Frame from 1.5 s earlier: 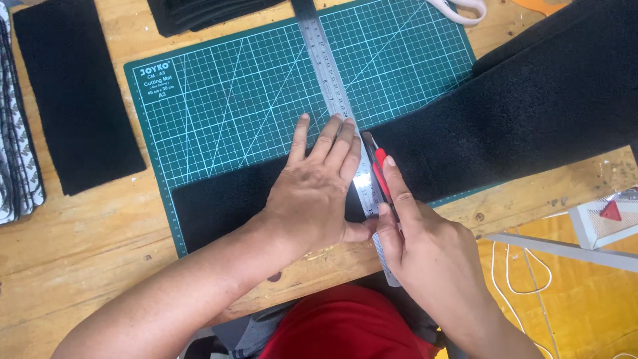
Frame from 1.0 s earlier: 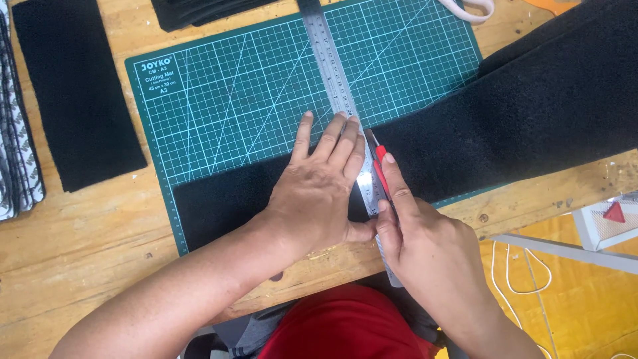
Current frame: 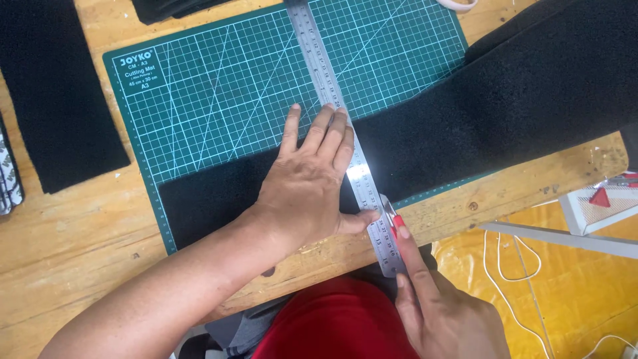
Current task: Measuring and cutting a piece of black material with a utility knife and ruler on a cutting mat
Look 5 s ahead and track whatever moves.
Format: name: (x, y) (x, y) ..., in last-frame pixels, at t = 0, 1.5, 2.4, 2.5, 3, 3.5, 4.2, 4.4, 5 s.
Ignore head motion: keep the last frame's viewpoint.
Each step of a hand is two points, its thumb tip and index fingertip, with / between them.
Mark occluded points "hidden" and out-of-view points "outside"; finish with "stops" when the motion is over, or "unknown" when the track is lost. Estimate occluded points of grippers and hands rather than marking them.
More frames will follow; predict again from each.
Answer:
red utility knife: (396, 227) (383, 183) (392, 211) (395, 218) (421, 246) (389, 195) (379, 168) (374, 159) (370, 156)
right hand: (402, 279)/(403, 232) (384, 221)/(382, 167) (397, 264)/(395, 210) (401, 275)/(401, 222) (426, 290)/(427, 233) (395, 234)/(391, 179) (387, 207)/(385, 153) (381, 196)/(380, 145) (377, 193)/(374, 143)

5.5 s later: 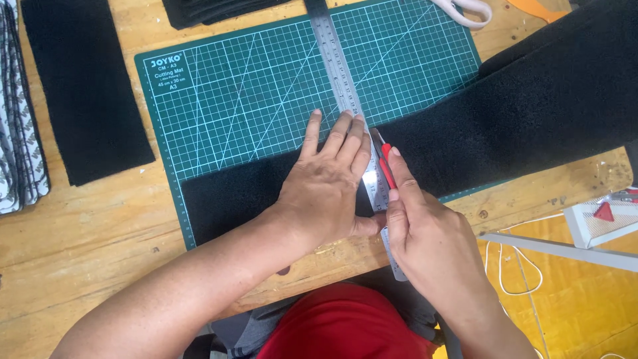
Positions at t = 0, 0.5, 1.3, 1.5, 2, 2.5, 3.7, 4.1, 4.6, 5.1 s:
red utility knife: (386, 166) (384, 163) (401, 210) (404, 221) (407, 234) (410, 244) (385, 161) (386, 163) (393, 185) (417, 238)
right hand: (392, 200)/(392, 152) (389, 201)/(389, 151) (404, 261)/(405, 206) (411, 276)/(410, 225) (411, 289)/(415, 242) (413, 298)/(418, 251) (388, 197)/(389, 149) (390, 200)/(390, 152) (398, 234)/(398, 176) (428, 284)/(425, 227)

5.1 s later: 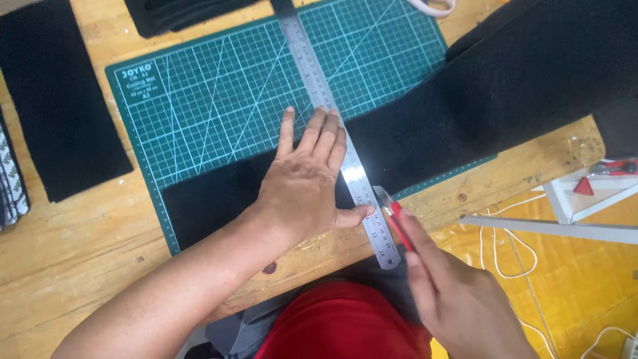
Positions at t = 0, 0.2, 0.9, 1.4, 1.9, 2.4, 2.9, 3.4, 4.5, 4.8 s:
red utility knife: (399, 224) (420, 180) (397, 159) (364, 156) (362, 153) (363, 155) (379, 187) (368, 157) (369, 164) (398, 188)
right hand: (412, 269)/(405, 213) (427, 225)/(438, 170) (404, 198)/(406, 152) (371, 191)/(370, 145) (367, 191)/(367, 144) (368, 203)/(365, 151) (386, 237)/(380, 187) (375, 195)/(374, 146) (378, 216)/(372, 162) (408, 232)/(403, 174)

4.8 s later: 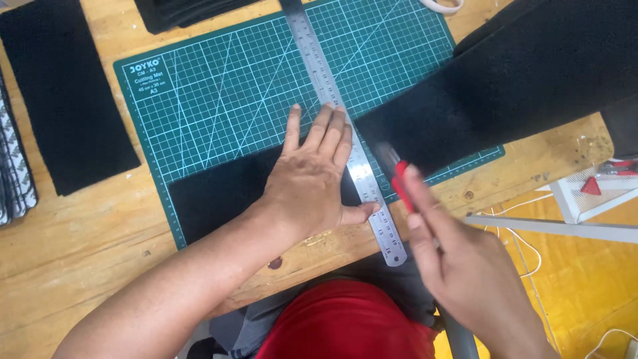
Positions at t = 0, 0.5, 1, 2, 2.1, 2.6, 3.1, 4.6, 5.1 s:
red utility knife: (403, 184) (425, 99) (390, 75) (387, 50) (392, 73) stops
steel ruler: (343, 131) (348, 126) (342, 125) (322, 110) (317, 107) (333, 93) (327, 96) (346, 103) (346, 103)
black fabric rectangle: hidden (257, 193) (262, 188) (265, 179) (264, 182) (260, 190) (260, 193) (273, 198) (279, 193)
long black fabric strip: (496, 96) (528, 80) (532, 73) (507, 70) stops
green cutting mat: (302, 104) (302, 104) (302, 104) (302, 104) (302, 104) (302, 104) (302, 104) (307, 114) (314, 112)
left hand: (381, 209)/(350, 121) (380, 207)/(348, 118) (368, 207)/(337, 115) (336, 185)/(311, 129) (329, 177)/(308, 130) (325, 178)/(295, 130) (310, 181)/(314, 144) (220, 180)/(171, 133) (229, 178)/(181, 130)
right hand: (412, 229)/(408, 171) (422, 141)/(430, 90) (391, 113)/(388, 69) (373, 126)/(373, 94) (344, 175)/(327, 142) (356, 134)/(355, 131) (365, 129)/(364, 116) (465, 163)/(487, 146) (469, 162)/(481, 144)

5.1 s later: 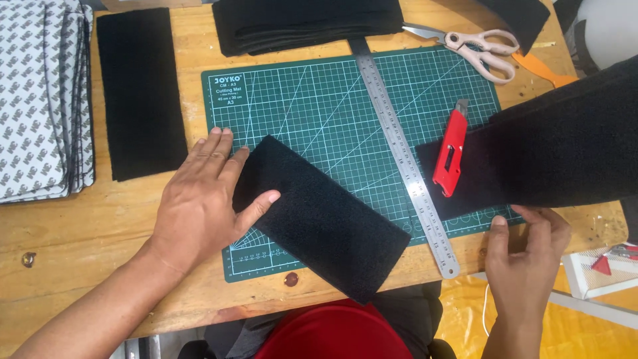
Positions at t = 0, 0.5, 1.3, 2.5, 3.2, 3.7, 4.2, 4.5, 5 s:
black fabric rectangle: (318, 218) (325, 217) (341, 212) (346, 212) (337, 210) (316, 200) (307, 189) (306, 171) (302, 164)
green cutting mat: (363, 152) (369, 151) (386, 146) (381, 146) stops
left hand: (277, 197)/(244, 146) (284, 198)/(251, 146) (300, 191)/(268, 140) (304, 190)/(274, 141) (297, 186)/(274, 136) (279, 154)/(289, 121) (282, 139)/(290, 121) (285, 155)/(278, 120) (280, 156)/(291, 127)
right hand: (500, 223)/(515, 208) (506, 221)/(557, 204) (523, 219)/(574, 187) (527, 218)/(565, 187) (528, 220)/(571, 184) (561, 221)/(589, 204) (335, 278)/(320, 247) (325, 257)/(315, 230) (335, 256)/(308, 243)

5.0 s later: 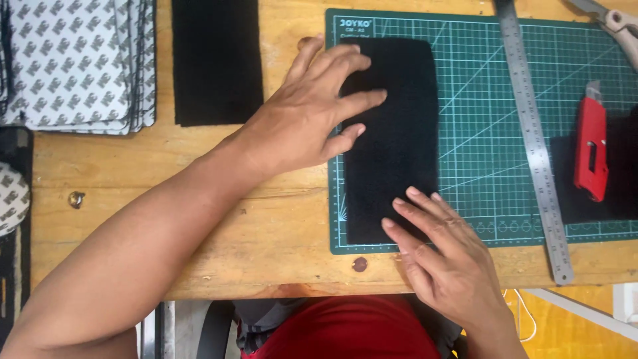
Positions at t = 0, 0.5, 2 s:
left hand: (362, 128)/(384, 96) (358, 122)/(370, 102) (356, 114)/(365, 83)
right hand: (413, 244)/(384, 226) (406, 247)/(378, 224) (385, 262)/(358, 234)

